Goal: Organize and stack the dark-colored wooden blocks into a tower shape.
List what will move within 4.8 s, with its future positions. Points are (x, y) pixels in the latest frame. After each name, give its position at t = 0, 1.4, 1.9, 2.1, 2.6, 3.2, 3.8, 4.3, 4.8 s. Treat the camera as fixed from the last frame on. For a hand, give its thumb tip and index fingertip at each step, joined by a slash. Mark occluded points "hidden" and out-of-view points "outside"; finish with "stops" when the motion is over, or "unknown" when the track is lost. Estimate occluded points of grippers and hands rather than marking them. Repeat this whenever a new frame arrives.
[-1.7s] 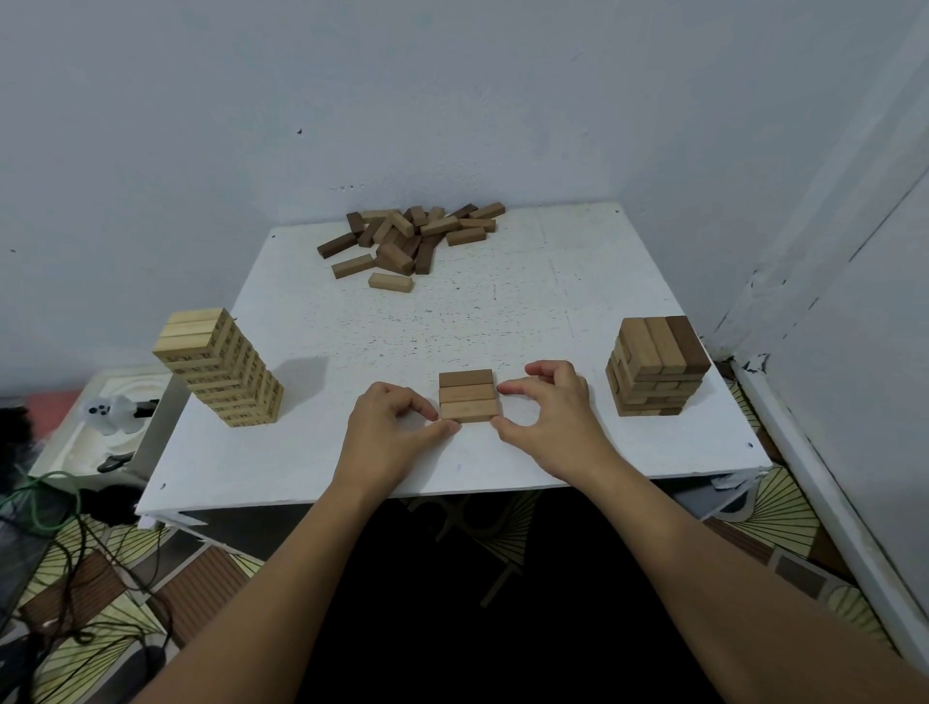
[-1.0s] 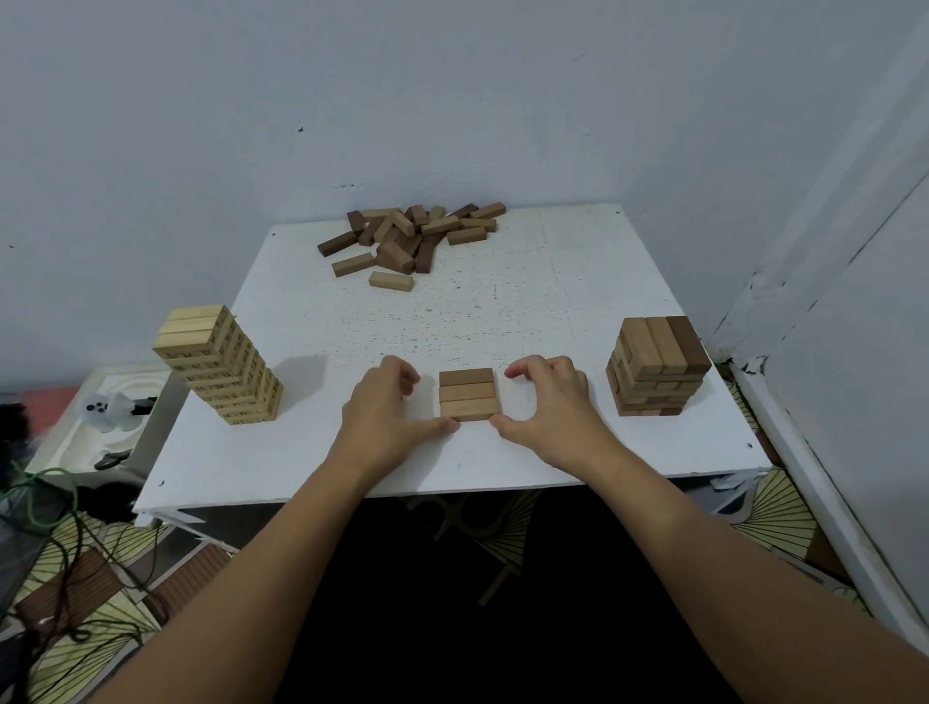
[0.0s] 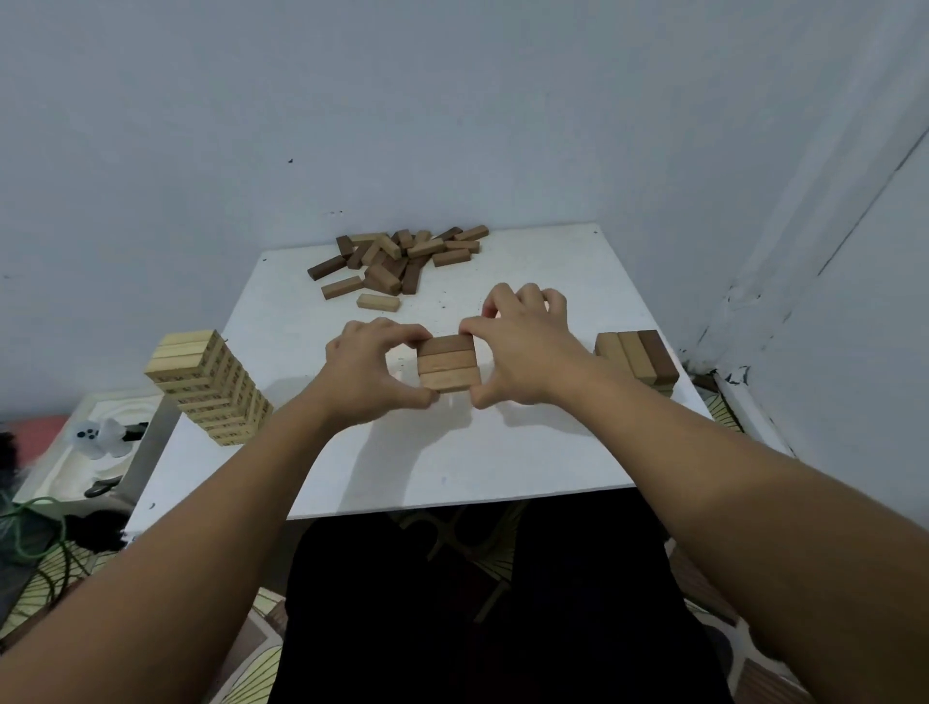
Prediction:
first set of three brown wooden blocks: (449, 363) (629, 346) stops
left hand: (439, 390)/(434, 342) (640, 375)/(617, 326) (599, 274)/(577, 288) (597, 287)/(594, 299) (614, 295)/(640, 307) (611, 301)/(656, 317) (613, 303)/(661, 325) (616, 295)/(616, 309) (632, 331)/(596, 304)
right hand: (470, 392)/(466, 337) (664, 373)/(639, 315) (691, 304)/(670, 293) (692, 307)/(667, 299) (689, 304)/(652, 298) (686, 312)/(647, 304) (682, 311)/(649, 306) (679, 313)/(647, 306) (712, 300)/(658, 294)

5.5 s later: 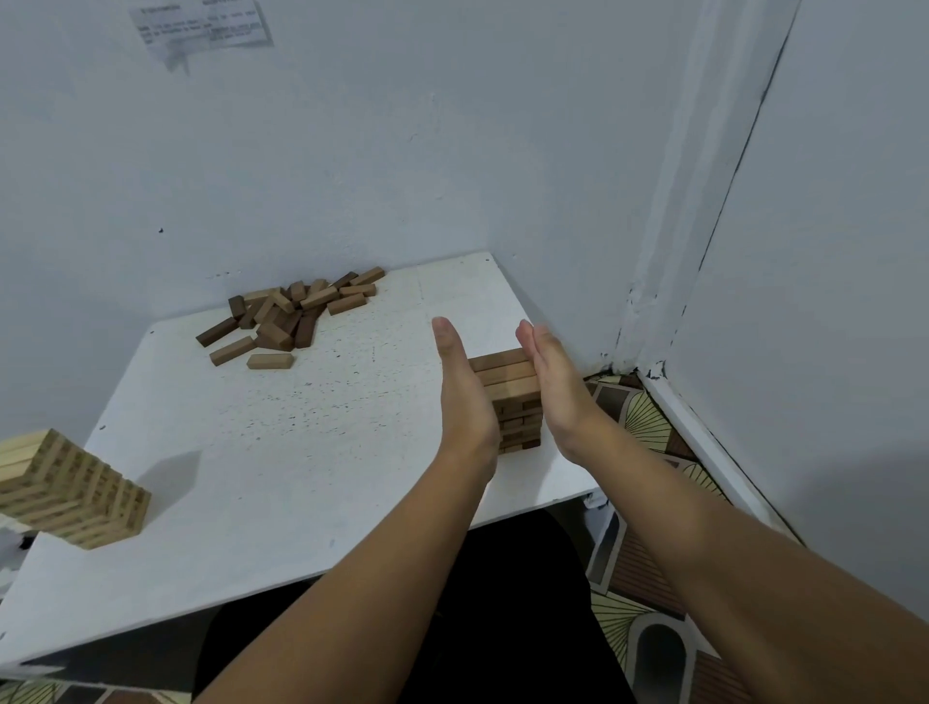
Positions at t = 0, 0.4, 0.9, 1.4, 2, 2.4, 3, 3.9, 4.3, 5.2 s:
second set of three brown wooden blocks: (357, 290) (357, 290) (357, 290) (357, 290) (357, 290) (357, 290) (353, 290) (353, 330) (341, 397) (332, 454)
left hand: (445, 313)/(451, 320) (458, 328)/(504, 340) (445, 331)/(483, 333) (452, 343)/(513, 362) (371, 329)/(370, 332) (345, 328)/(333, 310) (334, 309)/(352, 299) (358, 340)/(348, 339) (347, 416)/(331, 416) (329, 477)/(329, 459)
right hand: (537, 327)/(520, 322) (534, 331)/(510, 328) (542, 328)/(518, 323) (542, 337)/(509, 341) (465, 274)/(463, 284) (392, 325)/(387, 296) (390, 299)/(353, 278) (366, 325)/(360, 322) (362, 391)/(360, 394) (352, 450)/(344, 453)

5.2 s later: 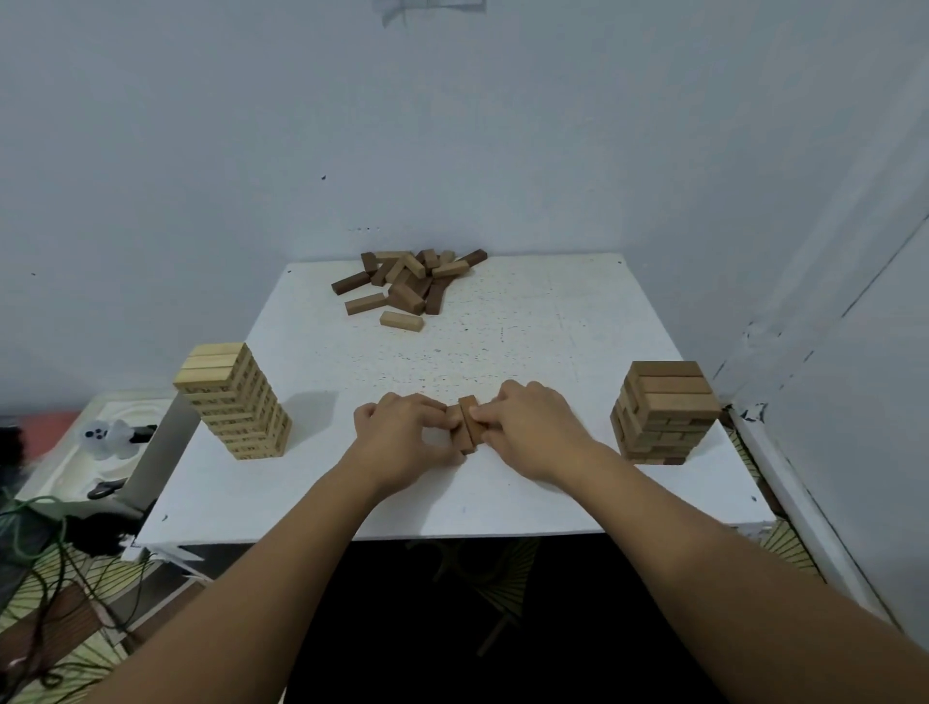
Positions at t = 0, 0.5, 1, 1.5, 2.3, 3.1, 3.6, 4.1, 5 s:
second set of three brown wooden blocks: (469, 424) (479, 438) (477, 434) (479, 440) (601, 357) (685, 377) stops
left hand: (464, 446)/(464, 428) (474, 470)/(458, 407) (476, 463)/(469, 406) (476, 469)/(470, 410) (594, 393)/(584, 330) (690, 406)/(665, 350) (665, 422)/(638, 346) (664, 416)/(644, 357) (675, 419)/(662, 362)
right hand: (488, 425)/(475, 426) (501, 488)/(491, 402) (492, 466)/(481, 405) (490, 466)/(477, 407) (618, 387)/(598, 318) (701, 409)/(678, 343) (706, 415)/(689, 342) (701, 415)/(684, 350) (699, 412)/(682, 349)

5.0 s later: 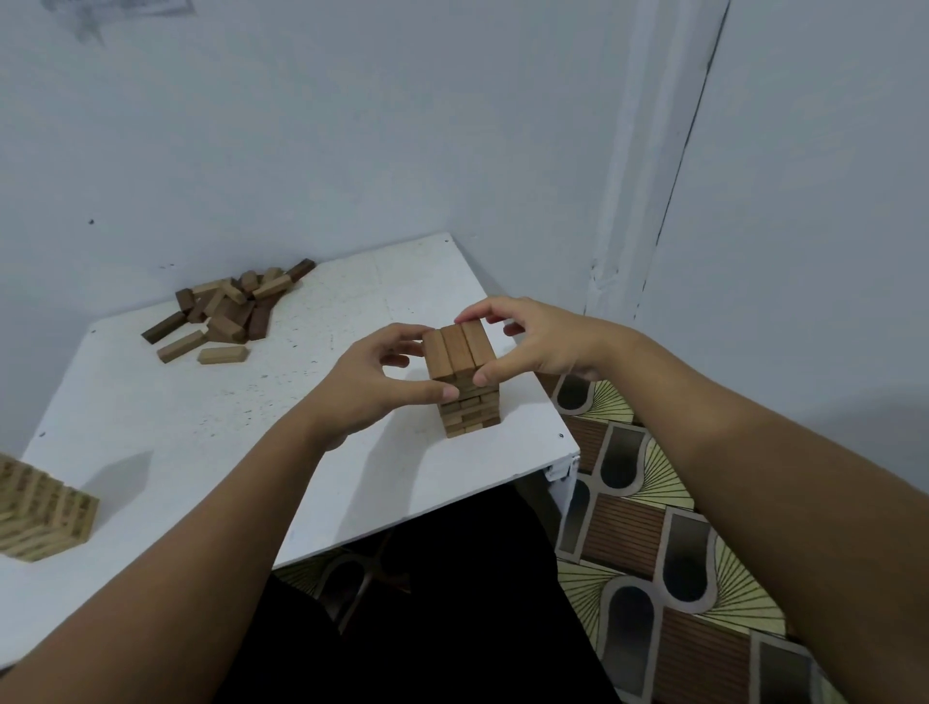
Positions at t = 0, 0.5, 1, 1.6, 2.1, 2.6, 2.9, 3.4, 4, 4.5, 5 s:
left hand: (452, 390)/(440, 337) (451, 387)/(439, 340) (458, 384)/(437, 331) (395, 305)/(415, 309) (377, 306)/(407, 309) (399, 312)/(437, 310) (404, 312)/(437, 311) (348, 307)/(371, 313) (390, 311)/(458, 318) (398, 312)/(461, 335) (283, 333)/(284, 334)
right hand: (474, 377)/(457, 320) (469, 379)/(452, 324) (466, 379)/(450, 320) (491, 300)/(463, 294) (489, 297)/(470, 292) (479, 302)/(460, 298) (477, 301)/(456, 298) (494, 286)/(467, 278) (479, 296)/(459, 295) (479, 298)/(457, 297) (396, 249)/(394, 253)

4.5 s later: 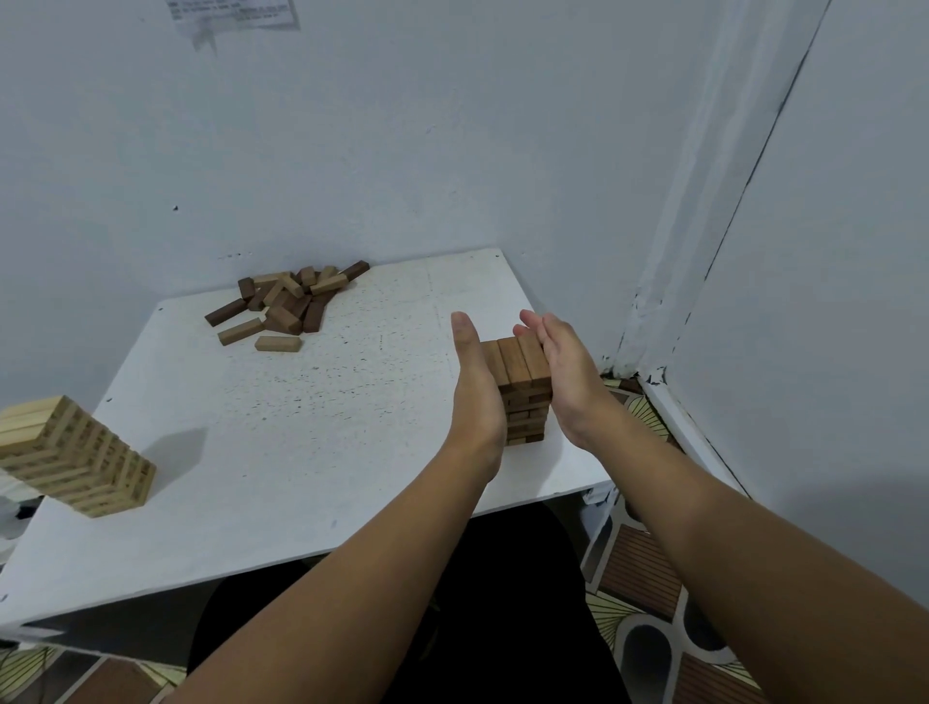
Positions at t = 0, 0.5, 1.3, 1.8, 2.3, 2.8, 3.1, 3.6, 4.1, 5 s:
set of tan, brown and dark wooden blocks: hidden hidden (287, 325) (296, 330) (306, 338) (303, 378) (310, 449) (316, 454) stops
left hand: (467, 320)/(525, 349) (347, 328)/(344, 330) (285, 359)/(279, 350) (276, 360)/(282, 348) (272, 358)/(281, 343) (296, 386)/(309, 375) (299, 450)/(309, 438) (308, 483)/(305, 435) (310, 490)/(313, 434) (306, 499)/(293, 411)
right hand: (543, 315)/(516, 312) (465, 260)/(459, 263) (330, 339)/(293, 306) (326, 345)/(296, 335) (325, 346)/(311, 326) (317, 393)/(299, 383) (318, 468)/(301, 442) (333, 482)/(333, 422) (326, 484)/(332, 423) (341, 476)/(344, 443)

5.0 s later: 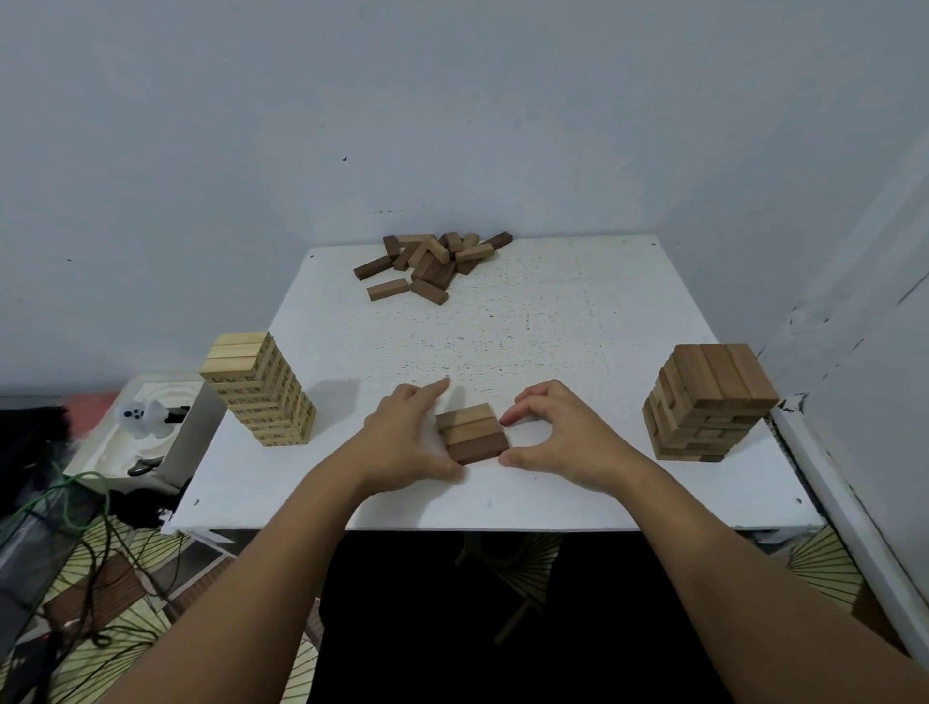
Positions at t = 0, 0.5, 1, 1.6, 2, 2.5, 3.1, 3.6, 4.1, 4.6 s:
set of tan, brown and dark wooden blocks: (472, 433) (473, 432) (473, 431) (474, 430) (474, 430) (475, 430) (475, 400) (670, 336) (743, 361) (741, 363)
left hand: (467, 473)/(448, 379) (461, 474)/(435, 409) (465, 472)/(445, 451) (465, 469)/(447, 440) (463, 469)/(437, 409) (466, 467)/(442, 401) (459, 436)/(448, 378) (649, 376)/(635, 307) (718, 391)/(704, 331) (747, 383)/(674, 295)
right hand: (500, 456)/(502, 423) (499, 454)/(508, 429) (500, 456)/(509, 443) (501, 457)/(511, 443) (500, 454)/(506, 427) (501, 455)/(503, 403) (498, 427)/(484, 373) (699, 364)/(679, 290) (768, 394)/(746, 324) (776, 376)/(762, 296)

